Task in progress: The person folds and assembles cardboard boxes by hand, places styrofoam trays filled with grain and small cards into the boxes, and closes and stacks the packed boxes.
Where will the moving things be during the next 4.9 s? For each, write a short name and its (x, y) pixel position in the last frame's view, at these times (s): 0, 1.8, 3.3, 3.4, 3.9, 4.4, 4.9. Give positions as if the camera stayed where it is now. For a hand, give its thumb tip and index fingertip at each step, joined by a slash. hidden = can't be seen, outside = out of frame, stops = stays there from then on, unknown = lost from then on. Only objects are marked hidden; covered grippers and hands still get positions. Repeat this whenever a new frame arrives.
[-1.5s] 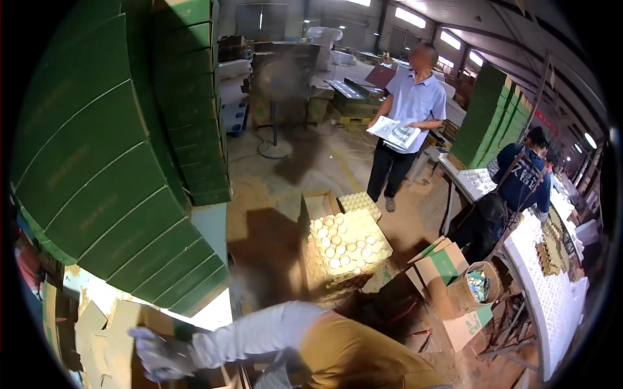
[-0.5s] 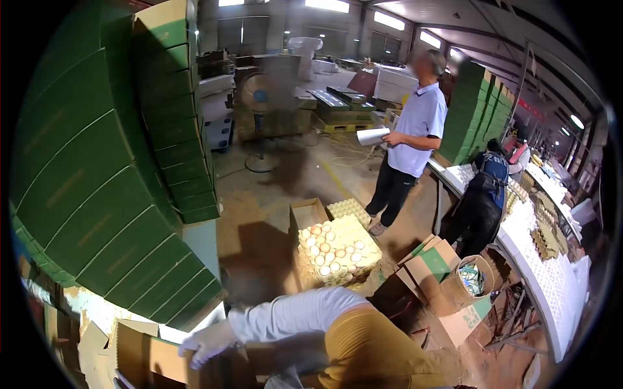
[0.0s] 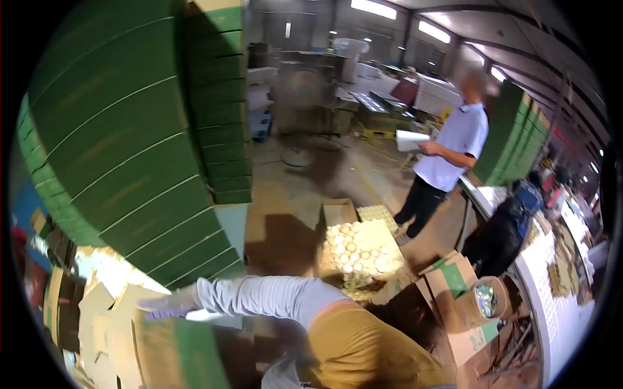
green and brown cardboard box: (190, 355) (185, 376) (193, 381) stops
brown cardboard sheet: hidden (130, 384) (131, 371) (119, 364) (113, 349) (118, 358) (126, 385)
right hand: (139, 314)/(143, 321) (157, 330)/(159, 329) (137, 347)/(139, 346) (124, 330)/(122, 330) (170, 302)/(159, 294) (177, 306)/(162, 298) (177, 339)/(157, 342)

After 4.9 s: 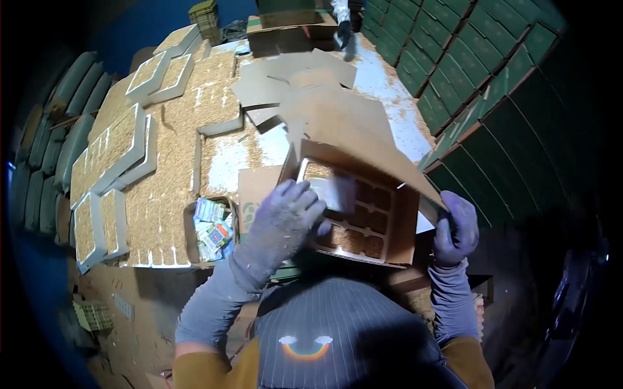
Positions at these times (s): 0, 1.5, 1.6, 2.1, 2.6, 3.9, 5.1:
green and brown cardboard box: (350, 212) (423, 244) (477, 265) hidden hidden (582, 103) hidden
brown cardboard sheet: (375, 156) (421, 248) (491, 272) hidden hidden hidden hidden
stack of green cardboard boxes: (516, 151) (516, 151) (516, 151) (516, 151) (541, 95) (513, 145) (566, 142)
left hand: (322, 214)/(325, 206) (376, 200)/(371, 181) (442, 132)/(443, 107) unknown
right hand: (447, 215)/(448, 198) (441, 280)/(440, 264) (486, 310)/(484, 296) unknown

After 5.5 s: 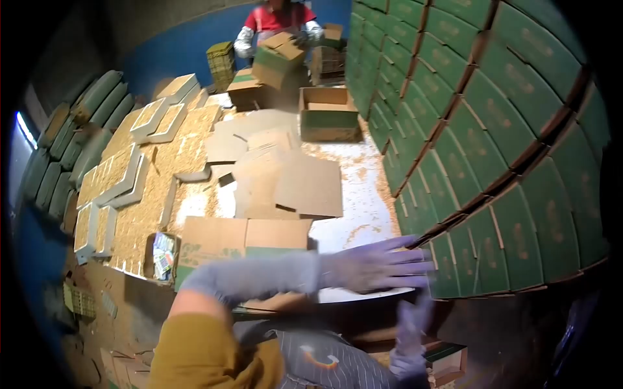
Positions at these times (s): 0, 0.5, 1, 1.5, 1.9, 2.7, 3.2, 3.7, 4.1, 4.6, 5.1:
green and brown cardboard box: (245, 248) (172, 253) (205, 248) (270, 193) (337, 182) (147, 291) (137, 279) (159, 277) (168, 265) (142, 252) (220, 260)
left hand: (395, 287)/(427, 280) (192, 284)/(183, 263) (203, 282)/(195, 261) (207, 271)/(199, 247) (219, 268)/(210, 246) (148, 246)/(142, 239) (159, 208)/(159, 205) (206, 265)/(210, 255) (177, 225)/(170, 203) (143, 229)/(156, 225) (131, 271)/(127, 278)
right hand: (401, 303)/(424, 278) (274, 256)/(273, 256) (316, 262)/(324, 249) (337, 249)/(339, 244) (348, 234)/(355, 223) (251, 231)/(258, 212) (203, 258)/(201, 238) (216, 294)/(209, 286) (259, 251)/(263, 218) (208, 217)/(223, 184) (255, 207)/(257, 208)

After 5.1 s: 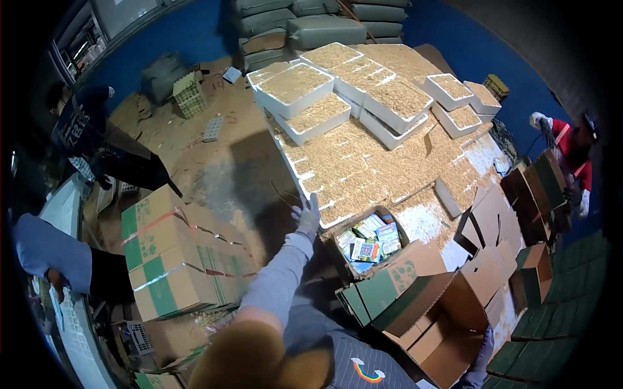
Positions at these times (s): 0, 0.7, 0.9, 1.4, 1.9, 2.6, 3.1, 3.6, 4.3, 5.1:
green and brown cardboard box: (433, 331) (439, 333) (439, 322) (456, 331) (431, 329) (430, 331) (430, 331) (430, 331) (430, 331) (474, 388)
white foam tray of grain: (341, 194) (331, 183) (424, 213) (478, 320) (424, 331) (415, 328) (415, 328) (415, 328) hidden hidden
small printed card: hidden hidden hidden hidden hidden hidden (361, 242) (458, 304) hidden hidden
brown cardboard sheet: (486, 320) (486, 320) (486, 320) (486, 320) (486, 320) (486, 320) (485, 315) (543, 314) (453, 343) (461, 383)
left hand: (318, 198)/(300, 192) (284, 186)/(283, 169) (372, 209)/(383, 210) (469, 314)/(462, 285) (428, 317)/(435, 284) (383, 251)/(378, 236) (363, 243)/(356, 238) (439, 301)/(454, 291) (443, 329)/(451, 324) (423, 340)/(436, 320)
right hand: (488, 329)/(482, 323) (491, 333)/(483, 328) (497, 324)/(484, 323) (496, 318)/(484, 315) (487, 333)/(476, 330) (463, 326)/(477, 331) (459, 332)/(468, 332) (525, 358)/(538, 350) (468, 373)/(483, 359) outside

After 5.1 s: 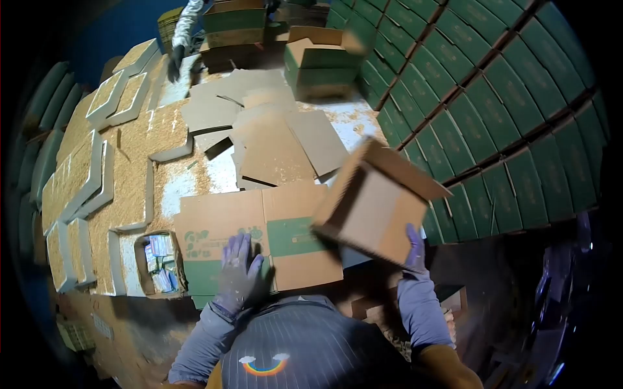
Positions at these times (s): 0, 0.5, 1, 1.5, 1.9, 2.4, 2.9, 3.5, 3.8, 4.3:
green and brown cardboard box: (378, 204) (391, 202) stops
brown cardboard sheet: (370, 209) (393, 204) stops
green and brown cardboard box: (261, 238) (261, 238) (262, 207) (228, 236) (227, 268) (224, 236) (222, 231) (241, 224) (263, 235) (248, 237)
left hand: (261, 260)/(246, 236) (252, 271)/(232, 249) (176, 245)/(145, 220) (158, 268)/(164, 266) (171, 269)/(156, 246) (224, 293)/(225, 268) (166, 224)/(138, 208) (165, 256)/(177, 251) (116, 277)/(104, 279) (56, 276)/(64, 287)
right hand: (410, 225)/(404, 216) (381, 217)/(393, 202) (337, 187)/(332, 169) (287, 236)/(274, 209) (285, 235)/(272, 202) (259, 290)/(241, 282) (286, 232)/(261, 209) (272, 148)/(255, 154) (282, 177)/(276, 189) (273, 181)/(271, 192)

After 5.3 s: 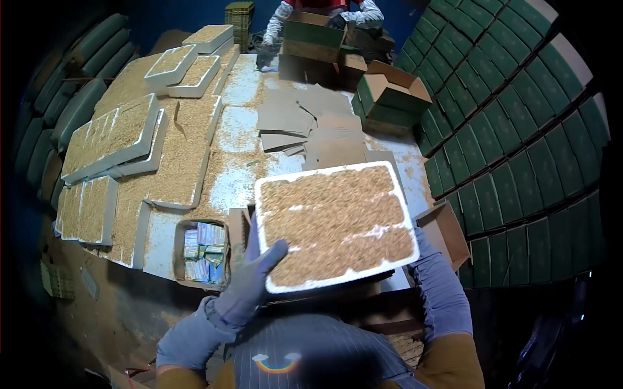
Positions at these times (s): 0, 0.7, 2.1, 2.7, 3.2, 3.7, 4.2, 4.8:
green and brown cardboard box: (445, 235) (445, 235) (445, 235) (445, 235) (445, 235) (428, 233) (429, 257) (429, 257)
green and brown cardboard box: (326, 290) (312, 264) (312, 264) (309, 270) (398, 298) (457, 286) (441, 224) (429, 232)
white foam tray of grain: (336, 227) (328, 260) hidden hidden hidden hidden hidden hidden
brown cardboard sheet: (383, 159) (385, 172) (321, 275) (321, 264) (409, 292) (465, 278) (449, 225) (441, 231)
small printed card: hidden hidden (286, 253) (313, 287) (373, 301) (434, 284) (423, 227) hidden
left hand: (286, 244)/(278, 214) (291, 287)/(256, 254) (285, 282)/(286, 267) (284, 278)/(273, 260) (376, 234)/(372, 224) (414, 237)/(407, 217) (401, 219)/(394, 204) (321, 281)/(308, 254)
right hand: (363, 201)/(356, 202) (371, 195)/(389, 175) (343, 280)/(336, 269) (344, 263)/(345, 252) (411, 322)/(415, 312) (464, 308)/(463, 304) (452, 254)/(441, 250) (379, 252)/(377, 245)

